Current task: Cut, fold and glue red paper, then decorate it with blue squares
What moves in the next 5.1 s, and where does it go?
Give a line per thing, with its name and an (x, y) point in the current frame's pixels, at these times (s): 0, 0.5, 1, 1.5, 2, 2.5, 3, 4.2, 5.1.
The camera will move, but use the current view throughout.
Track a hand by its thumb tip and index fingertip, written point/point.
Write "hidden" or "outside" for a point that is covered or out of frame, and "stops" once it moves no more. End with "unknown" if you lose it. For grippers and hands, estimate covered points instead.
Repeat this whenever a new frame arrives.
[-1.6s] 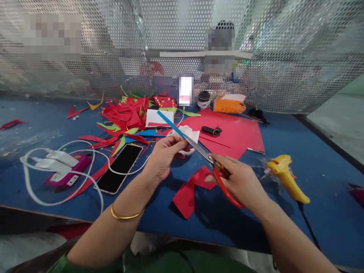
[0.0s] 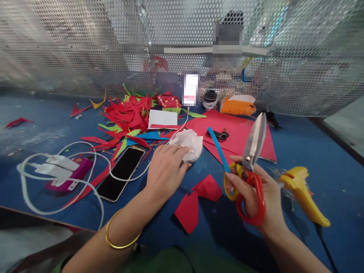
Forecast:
blue paper strip: (219, 150) (216, 152) (220, 152) (219, 152) (217, 153) (217, 152) (216, 154) (215, 155) (212, 156)
white paper-lined bowl of colored bits: (187, 145) (189, 154) (191, 157) (194, 156) (193, 156) (193, 156) (193, 156) hidden (192, 155)
left hand: (188, 161)/(191, 152) (175, 168)/(184, 173) (182, 157)/(181, 161) (190, 156)/(185, 163) unknown

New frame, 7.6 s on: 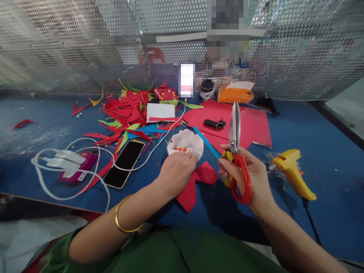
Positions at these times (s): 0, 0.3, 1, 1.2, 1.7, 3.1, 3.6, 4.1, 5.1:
scissors with red and yellow handles: (234, 151) (236, 151) (232, 150) (231, 150) (231, 152) (220, 151) (217, 126) (206, 128) (218, 140)
blue paper strip: (208, 143) (208, 144) (206, 144) (206, 144) (205, 145) (205, 149) (190, 141) (192, 145) (188, 141)
left hand: (192, 164)/(192, 166) (196, 167)/(192, 156) (183, 162)/(184, 165) (184, 164)/(183, 166) (194, 177)/(190, 153) (203, 153)/(202, 153) (187, 144)/(186, 150) (193, 149)/(191, 153) (188, 144)/(189, 145)
right hand: (219, 160)/(222, 148) (220, 160)/(223, 148) (217, 159)/(220, 149) (217, 159)/(220, 149) (216, 159)/(219, 149) (207, 165)/(209, 150) (201, 136)/(207, 127) (190, 140)/(196, 130) (207, 150)/(208, 141)

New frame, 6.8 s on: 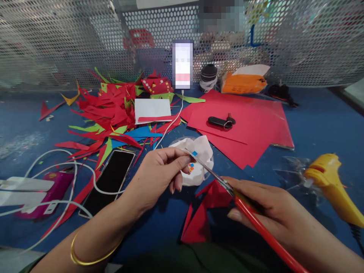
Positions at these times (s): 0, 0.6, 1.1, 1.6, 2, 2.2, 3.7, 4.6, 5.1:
scissors with red and yellow handles: (231, 191) (232, 181) (229, 184) (229, 184) (232, 183) (231, 184) (229, 183) (233, 183) (233, 183)
left hand: (194, 158)/(192, 163) (194, 157)/(193, 155) (193, 156)/(192, 158) (194, 157)/(193, 161) (194, 156)/(191, 162) (193, 157)/(191, 163) (191, 154)/(190, 157) stops
right hand: (223, 208)/(222, 208) (226, 213)/(218, 181) (222, 211)/(216, 181) (226, 206)/(216, 183) (227, 205)/(227, 199) (227, 204)/(227, 199) (225, 209)/(218, 177) (228, 204)/(222, 189) (227, 204)/(224, 193)

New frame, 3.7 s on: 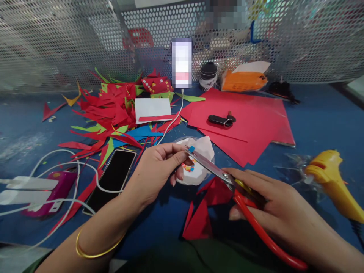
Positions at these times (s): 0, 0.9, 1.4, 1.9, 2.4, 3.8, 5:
scissors with red and yellow handles: (229, 180) (233, 180) (233, 180) (233, 181) (238, 175) (229, 182) (231, 181)
blue paper strip: (191, 150) (193, 150) (193, 150) (192, 151) (186, 144) (192, 149) (191, 151)
left hand: (191, 152)/(190, 155) (194, 153)/(189, 159) (193, 153)/(190, 157) (193, 154)/(191, 158) (187, 147)/(186, 148) (190, 152)/(189, 153) (191, 152)/(189, 157)
right hand: (225, 206)/(219, 174) (228, 200)/(222, 186) (227, 201)/(224, 190) (226, 203)/(221, 188) (229, 198)/(224, 170) (226, 206)/(214, 181) (226, 203)/(217, 188)

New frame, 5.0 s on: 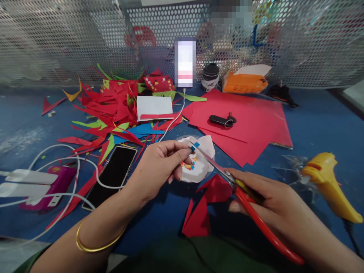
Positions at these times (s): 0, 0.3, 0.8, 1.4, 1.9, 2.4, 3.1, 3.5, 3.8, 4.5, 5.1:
scissors with red and yellow handles: (231, 179) (231, 180) (231, 180) (233, 176) (232, 176) (229, 180) (231, 181) (231, 182) (240, 176) (236, 178) (234, 181)
left hand: (193, 149)/(191, 155) (193, 150)/(191, 156) (194, 150)/(192, 151) (193, 148)/(191, 149) (191, 147)/(190, 150) (191, 148)/(191, 150) (194, 148)/(192, 154) (194, 150)/(191, 155) (178, 138)/(177, 138) (173, 145)/(171, 148) (195, 156)/(190, 169)
right hand: (226, 200)/(217, 185) (226, 201)/(218, 189) (226, 200)/(220, 189) (225, 208)/(219, 172) (225, 207)/(220, 173) (225, 201)/(216, 178) (225, 201)/(224, 198) (225, 202)/(222, 196) (233, 197)/(224, 173) (232, 198)/(223, 174) (229, 203)/(218, 179)

